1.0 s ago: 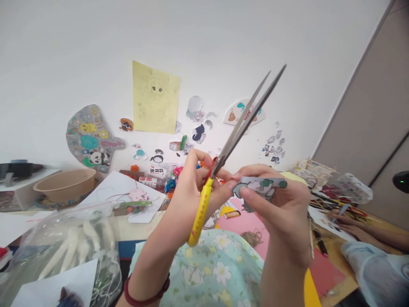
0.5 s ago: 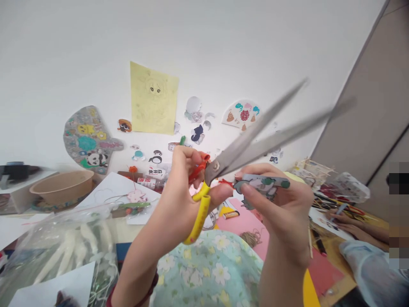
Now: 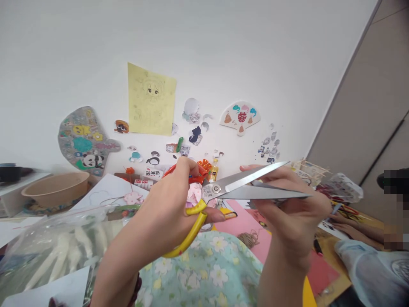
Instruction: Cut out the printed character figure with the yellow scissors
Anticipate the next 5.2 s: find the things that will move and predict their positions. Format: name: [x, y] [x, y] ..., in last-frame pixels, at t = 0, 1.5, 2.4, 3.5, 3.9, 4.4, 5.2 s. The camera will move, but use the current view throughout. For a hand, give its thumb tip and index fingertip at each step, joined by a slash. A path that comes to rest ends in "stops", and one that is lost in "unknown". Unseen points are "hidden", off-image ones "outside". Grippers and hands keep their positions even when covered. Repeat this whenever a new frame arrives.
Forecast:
scissors with yellow and red handles: [215, 189] [222, 197] [222, 197] [219, 197] [220, 199] stops
printed green-haired paper character figure: [263, 187] [268, 193] stops
left hand: [216, 205]/[197, 180] [225, 215]/[203, 188] [220, 211]/[203, 187] [216, 215]/[198, 186] [218, 217]/[199, 191] [212, 217]/[199, 190] [214, 217]/[200, 196]
right hand: [250, 191]/[258, 193] [254, 195]/[263, 198] [255, 195]/[264, 196] [253, 198]/[264, 197] stops

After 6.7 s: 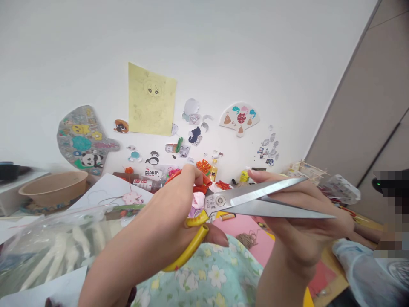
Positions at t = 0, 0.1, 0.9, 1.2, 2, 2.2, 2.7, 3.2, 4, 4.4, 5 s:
scissors with yellow and red handles: [220, 201] [220, 201] [220, 202] [219, 202] [217, 198] [198, 176] [212, 169] [198, 159] [193, 156] [179, 151] [152, 195]
printed green-haired paper character figure: [266, 198] [266, 198] [266, 198] [266, 198] [263, 194] [266, 193] [238, 189] [226, 178] [223, 174] [218, 161] [204, 201]
left hand: [218, 225]/[201, 191] [219, 224]/[201, 191] [216, 221]/[201, 192] [215, 220]/[199, 192] [207, 214]/[197, 187] [205, 192]/[189, 174] [227, 180]/[198, 173] [213, 167]/[184, 165] [204, 165]/[178, 160] [193, 158]/[166, 157] [179, 198]/[143, 202]
right hand: [252, 204]/[263, 199] [253, 204]/[264, 201] [254, 203]/[263, 201] [255, 202]/[261, 201] [252, 196]/[257, 198] [246, 190]/[247, 194] [220, 193]/[226, 204] [212, 188]/[219, 194] [210, 190]/[221, 196] [211, 181]/[212, 173] [182, 206]/[187, 212]

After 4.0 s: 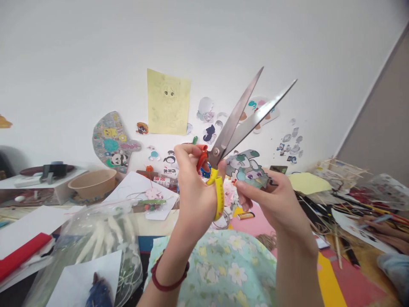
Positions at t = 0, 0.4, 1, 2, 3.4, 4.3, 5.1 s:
scissors with yellow and red handles: [216, 153] [203, 149] [181, 190] [169, 228] [169, 235] [180, 251] [179, 252]
printed green-haired paper character figure: [247, 171] [241, 157] [229, 197] [202, 228] [188, 253] [214, 226] [209, 229]
left hand: [227, 161]/[201, 157] [217, 155]/[192, 155] [206, 193]/[173, 196] [182, 236]/[164, 233] [182, 238]/[164, 235] [184, 257]/[167, 244] [179, 260]/[166, 248]
right hand: [234, 187]/[244, 193] [234, 177]/[234, 170] [208, 201]/[212, 207] [186, 239]/[189, 240] [185, 260]/[189, 261] [211, 235]/[210, 234] [210, 238]/[207, 238]

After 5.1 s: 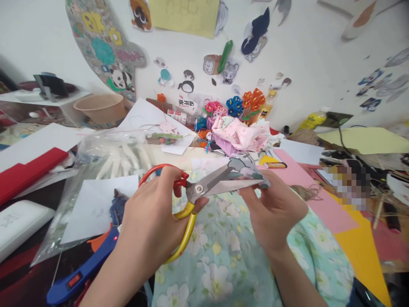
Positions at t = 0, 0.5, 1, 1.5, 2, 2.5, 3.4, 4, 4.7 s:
printed green-haired paper character figure: [245, 171] [231, 179] [231, 178] [232, 179] [232, 180] stops
right hand: [244, 181]/[242, 182] [231, 188]/[230, 191] [228, 189]/[227, 194] [228, 190]/[227, 196] [229, 189]/[228, 193] stops

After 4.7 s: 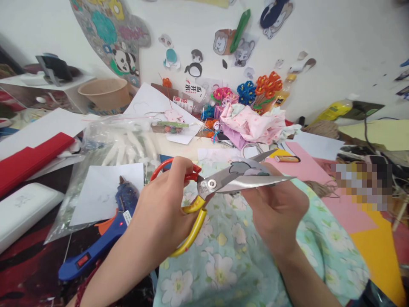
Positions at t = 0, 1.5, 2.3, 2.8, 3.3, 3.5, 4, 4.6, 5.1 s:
scissors with yellow and red handles: [211, 184] [211, 184] [203, 177] [184, 160] [187, 165] [187, 164] [208, 176] [189, 186] [219, 190]
printed green-haired paper character figure: [247, 172] [250, 172] [252, 169] [248, 175] [222, 181] [222, 177] [245, 185] [245, 186] [284, 170]
left hand: [204, 192]/[194, 176] [205, 192]/[195, 177] [207, 200]/[184, 164] [205, 173]/[178, 160] [212, 179]/[181, 161] [210, 175]/[176, 158] [229, 190]/[199, 179] [225, 188]/[185, 182] [226, 203]/[201, 182]
right hand: [242, 181]/[242, 183] [241, 182]/[242, 185] [247, 177]/[251, 190] [234, 181]/[242, 182] [209, 197]/[210, 176] [215, 192]/[216, 163] [223, 189]/[227, 186] [214, 200]/[219, 193] [254, 168]/[257, 170]

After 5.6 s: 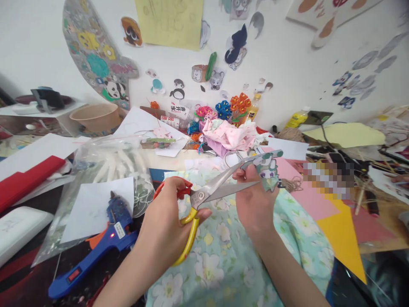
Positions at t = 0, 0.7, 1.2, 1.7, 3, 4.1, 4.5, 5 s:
printed green-haired paper character figure: [265, 169] [249, 175] [243, 180] stops
right hand: [248, 163]/[251, 169] [226, 179]/[230, 183] [216, 185]/[226, 181] [215, 186]/[225, 182] [217, 186]/[224, 182] [216, 188]/[226, 184] stops

